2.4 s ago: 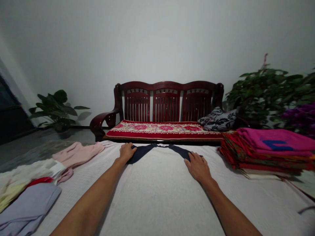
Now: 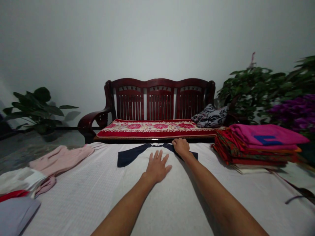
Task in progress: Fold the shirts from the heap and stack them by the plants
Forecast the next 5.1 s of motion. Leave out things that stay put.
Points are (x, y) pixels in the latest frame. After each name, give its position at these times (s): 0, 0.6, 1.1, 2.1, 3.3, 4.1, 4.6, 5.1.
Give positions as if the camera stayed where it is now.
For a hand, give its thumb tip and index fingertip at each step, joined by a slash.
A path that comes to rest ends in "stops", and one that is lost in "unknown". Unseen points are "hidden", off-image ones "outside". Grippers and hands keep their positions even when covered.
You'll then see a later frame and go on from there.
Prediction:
white t-shirt with navy sleeves: (157, 184) (156, 183) (157, 183) (153, 182) (160, 190) (161, 193) (142, 201) (126, 189)
right hand: (173, 142)/(173, 143) (171, 141)/(171, 143) (158, 141)/(157, 141) (149, 142)/(148, 140) (192, 185)/(189, 172) (172, 155)/(169, 152) (164, 158)/(161, 149) (143, 172)/(140, 158)

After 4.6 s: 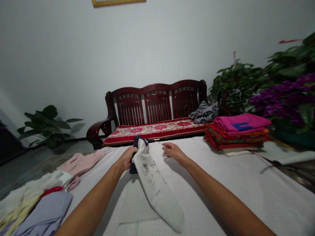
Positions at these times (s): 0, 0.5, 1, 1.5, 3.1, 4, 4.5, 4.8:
white t-shirt with navy sleeves: (149, 184) (136, 174) (142, 156) (154, 186) (166, 179) (168, 178) stops
left hand: (141, 153)/(141, 148) (131, 135)/(138, 130) (107, 128)/(110, 124) (122, 134)/(124, 134) (157, 149)/(160, 148) (175, 153)/(171, 145) (176, 152)/(171, 145) (165, 148)/(165, 141)
right hand: (163, 151)/(160, 145) (147, 162)/(144, 153) (175, 133)/(171, 128) (186, 142)/(180, 136) (192, 146)/(192, 147) (193, 150)/(193, 145) (179, 154)/(180, 147) (182, 154)/(184, 147)

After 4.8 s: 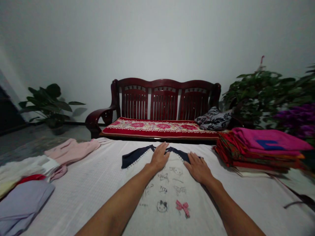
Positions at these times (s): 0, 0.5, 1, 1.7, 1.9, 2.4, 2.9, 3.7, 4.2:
left hand: (167, 151)/(168, 144) (127, 154)/(127, 154) (142, 153)/(140, 148) (143, 157)/(136, 149) unknown

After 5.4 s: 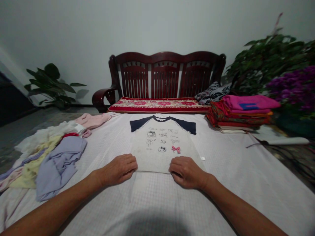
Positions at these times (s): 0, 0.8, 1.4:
left hand: (132, 169)/(134, 173) (167, 173)/(176, 164) (166, 181)/(177, 172)
right hand: (175, 172)/(175, 175) (195, 170)/(193, 168) (200, 175)/(197, 175)

